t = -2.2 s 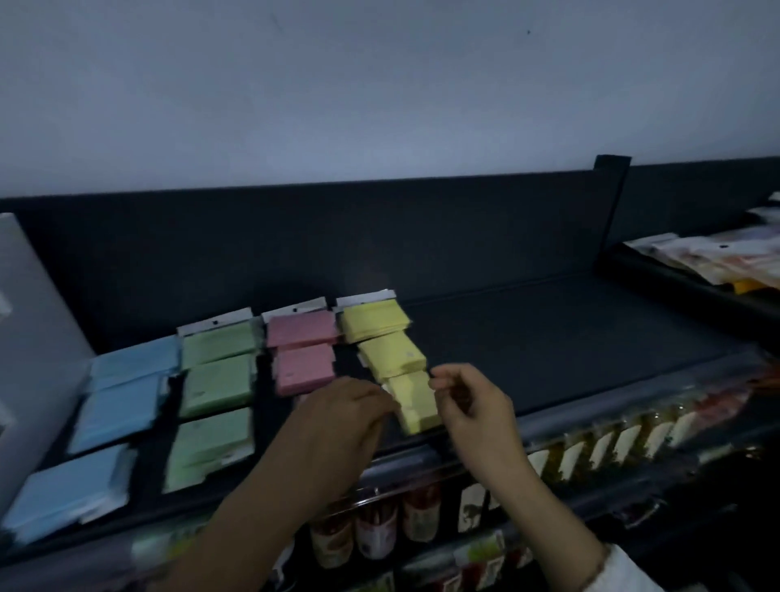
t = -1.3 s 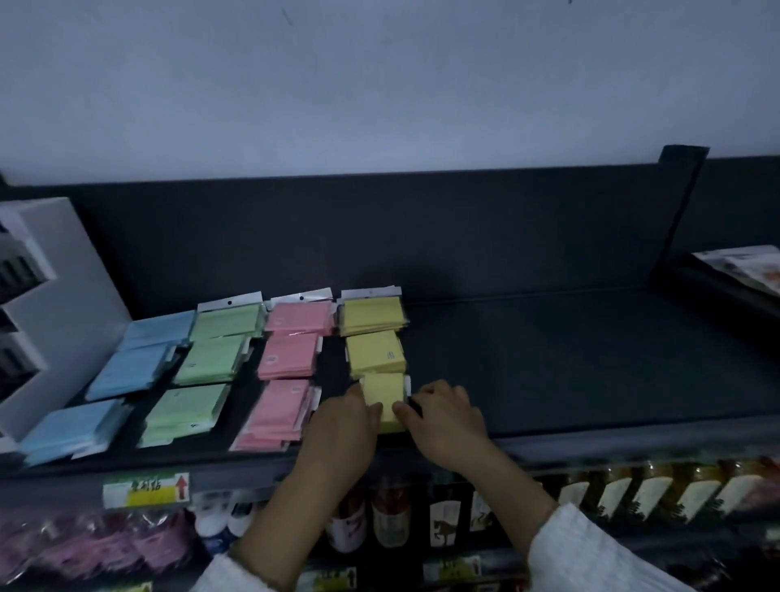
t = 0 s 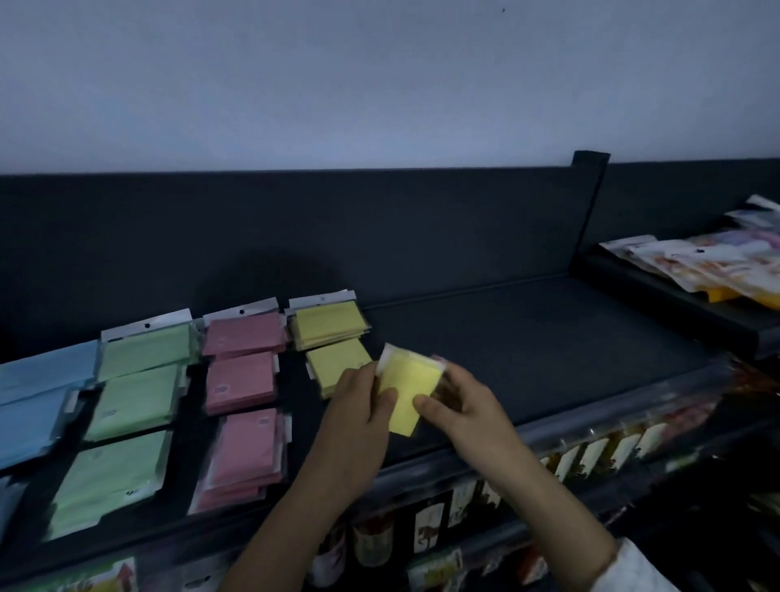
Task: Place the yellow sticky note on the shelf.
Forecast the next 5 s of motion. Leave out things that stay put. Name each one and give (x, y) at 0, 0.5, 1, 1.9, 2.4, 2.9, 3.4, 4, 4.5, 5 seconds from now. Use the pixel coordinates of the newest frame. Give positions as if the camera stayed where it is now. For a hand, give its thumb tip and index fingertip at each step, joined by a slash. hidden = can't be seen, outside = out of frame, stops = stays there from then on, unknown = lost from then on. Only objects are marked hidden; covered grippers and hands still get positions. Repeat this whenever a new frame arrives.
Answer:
small yellow sticky note stack: (407, 387) (474, 391) (611, 362) stops
square yellow sticky note stack: (338, 364) (338, 364) (338, 364) (338, 364) (348, 365) (403, 365) (543, 308) (569, 331) stops
left hand: (391, 378)/(398, 366) (471, 368)/(460, 331) (613, 375)/(607, 343) (538, 355)/(522, 322) (352, 362)/(313, 367) (410, 384)/(370, 343) (526, 300)/(525, 291) (560, 323)/(547, 323) (538, 321)/(528, 346) (372, 343)/(361, 325)
right hand: (413, 394)/(416, 357) (483, 379)/(478, 346) (620, 345)/(610, 334) (559, 329)/(542, 305) (384, 370)/(390, 340) (428, 369)/(421, 336) (565, 305)/(563, 286) (588, 328)/(576, 325) (583, 305)/(574, 294) (438, 346)/(432, 322)

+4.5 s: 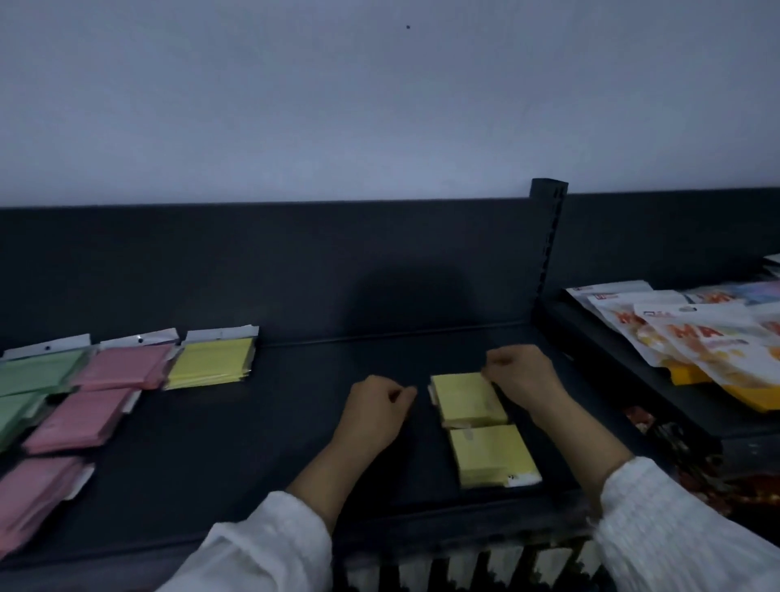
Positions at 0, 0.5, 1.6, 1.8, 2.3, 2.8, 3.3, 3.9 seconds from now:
wide yellow sticky note stack: (212, 360) (212, 360) (235, 365) (238, 369) (252, 410) (301, 374) (451, 316) (441, 337)
left hand: (412, 384)/(402, 413) (211, 392)/(212, 370) (184, 374)/(190, 372) (210, 372)/(199, 354) (213, 410)/(212, 385) (251, 379)/(254, 349) (425, 319)/(432, 300) (423, 332)/(415, 337)
right hand: (483, 368)/(486, 352) (284, 403)/(306, 371) (234, 381)/(242, 364) (247, 383)/(245, 351) (275, 427)/(269, 370) (329, 391)/(337, 362) (478, 325)/(477, 288) (472, 333)/(461, 338)

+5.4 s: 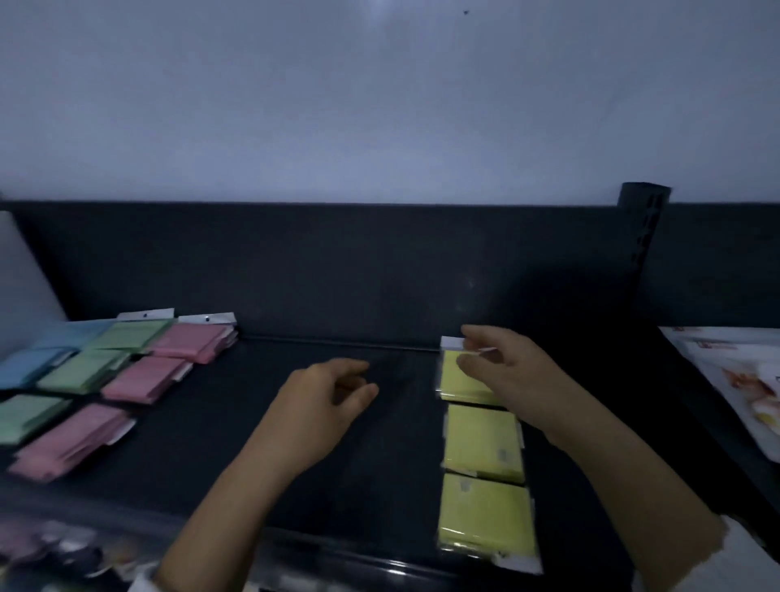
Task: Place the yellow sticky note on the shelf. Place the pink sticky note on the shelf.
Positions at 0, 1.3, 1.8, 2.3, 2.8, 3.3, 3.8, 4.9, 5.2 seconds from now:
small pink sticky note stack: (71, 441) (80, 435) (60, 428) (80, 444) (152, 448) (286, 456) (281, 473) (277, 466) (277, 466)
left hand: (376, 385)/(371, 355) (63, 435)/(69, 412) (41, 440)/(45, 384) (66, 449)/(74, 411) (132, 444)/(165, 402) (264, 456)/(285, 449) (267, 463)/(240, 490) (126, 373)/(128, 357) (115, 387)/(137, 354)
right hand: (455, 350)/(453, 324) (84, 421)/(129, 401) (84, 445)/(93, 415) (105, 453)/(123, 408) (179, 461)/(184, 415) (314, 464)/(321, 442) (316, 474)/(311, 497) (148, 370)/(178, 383) (153, 389)/(167, 370)

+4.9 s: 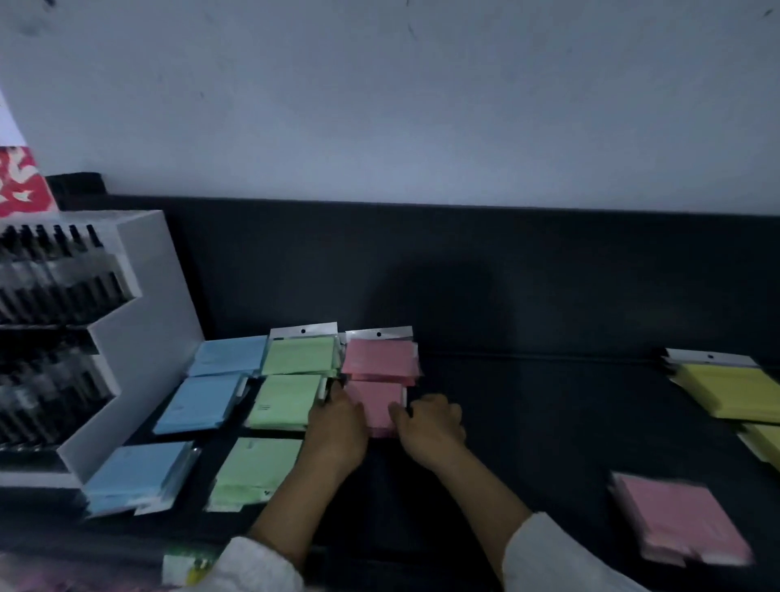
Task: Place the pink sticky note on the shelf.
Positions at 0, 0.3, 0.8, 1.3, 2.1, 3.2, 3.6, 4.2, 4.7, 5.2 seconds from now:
square pink sticky note stack: (377, 405) (382, 407) (429, 426) (579, 379) (618, 437) stops
wide pink sticky note stack: (380, 358) (380, 358) (380, 358) (380, 358) (380, 358) (382, 356) (385, 357) (397, 356) (445, 375) (434, 378)
left hand: (354, 402)/(337, 382) (354, 421)/(360, 380) (400, 441)/(411, 405) (550, 382)/(557, 367) (599, 429)/(578, 441) (373, 365)/(359, 348) (371, 367)/(361, 348) (373, 367)/(369, 352) (415, 369)/(404, 332) (413, 372)/(405, 351)
right hand: (393, 399)/(404, 411) (404, 421)/(403, 397) (464, 445)/(445, 416) (616, 387)/(601, 381) (640, 433)/(648, 449) (401, 354)/(411, 358) (389, 357)/(396, 355) (396, 372)/(410, 354) (465, 395)/(460, 352) (467, 394)/(467, 356)

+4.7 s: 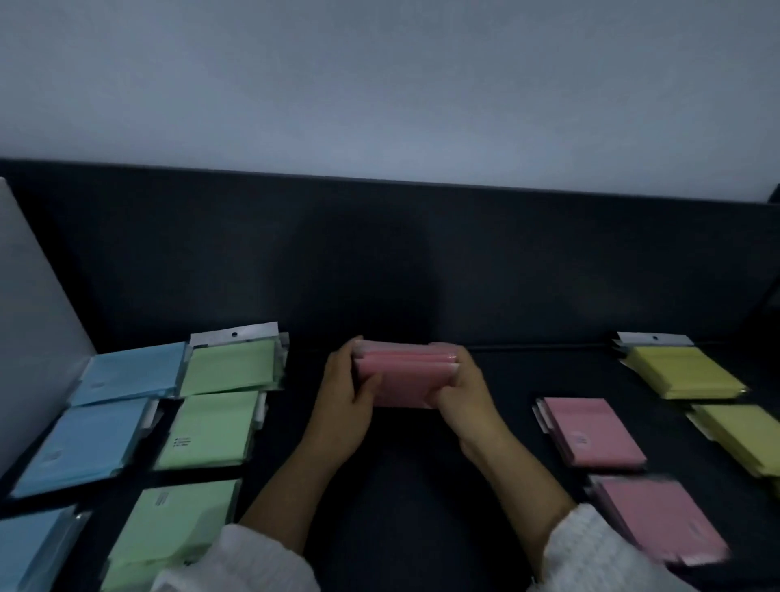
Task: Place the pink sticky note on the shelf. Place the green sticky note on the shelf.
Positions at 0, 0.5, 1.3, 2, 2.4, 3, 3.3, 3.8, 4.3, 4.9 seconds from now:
wide pink sticky note stack: (406, 375) (397, 378) (551, 330) (534, 368) (536, 368) (552, 363) stops
small green sticky note stack: (171, 531) (171, 531) (171, 531) (171, 531) (171, 531) (171, 531) (171, 531) (181, 524) (202, 529) (225, 523)
left hand: (375, 374)/(361, 332) (373, 378)/(362, 354) (540, 331)/(528, 333) (532, 352)/(512, 370) (531, 340)/(508, 363) (361, 399)/(343, 381) (187, 465)/(181, 425) (160, 508)/(137, 432) (191, 531)/(151, 430) (212, 532)/(204, 490)
right hand: (433, 400)/(425, 352) (435, 399)/(431, 355) (596, 341)/(590, 331) (581, 361)/(574, 367) (587, 347)/(591, 343) (508, 344)/(497, 320) (269, 470)/(294, 452) (204, 495)/(234, 475) (238, 539)/(198, 499) (242, 518)/(249, 465)

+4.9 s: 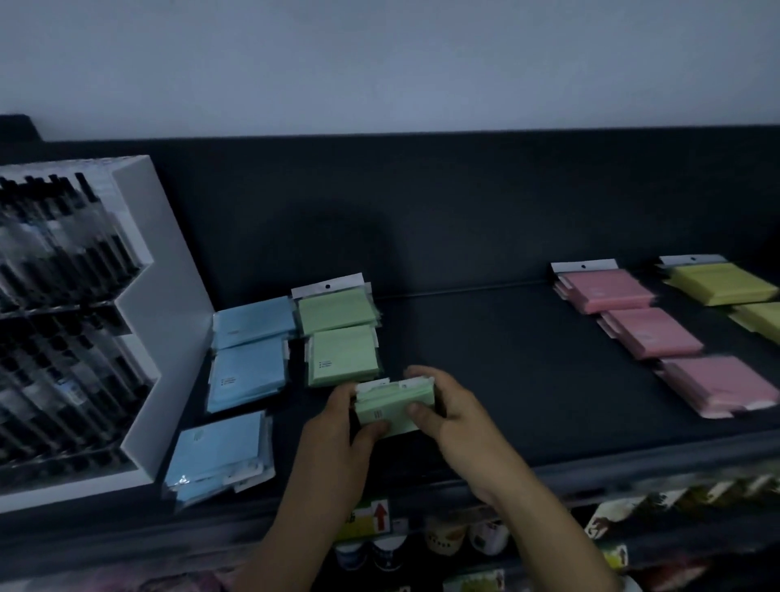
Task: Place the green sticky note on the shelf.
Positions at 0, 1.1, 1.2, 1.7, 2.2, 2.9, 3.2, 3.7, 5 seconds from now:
small green sticky note stack: (395, 406) (485, 399) (491, 400) (490, 392) (577, 397) (575, 401) stops
square green sticky note stack: (342, 355) (342, 355) (342, 355) (342, 355) (342, 355) (342, 355) (342, 355) (342, 355) (364, 346)
left hand: (385, 415)/(376, 383) (460, 361)/(461, 339) (459, 360)/(467, 342) (482, 410)/(468, 358) (566, 378)/(552, 357) (579, 429)/(565, 368) (570, 427)/(560, 365) (574, 431)/(538, 351) (364, 364)/(313, 313)
right hand: (404, 403)/(398, 368) (483, 394)/(459, 339) (483, 394)/(472, 326) (484, 389)/(494, 364) (591, 381)/(598, 391) (598, 377)/(587, 391) (599, 375)/(586, 382) (596, 363)/(603, 351) (391, 371)/(384, 318)

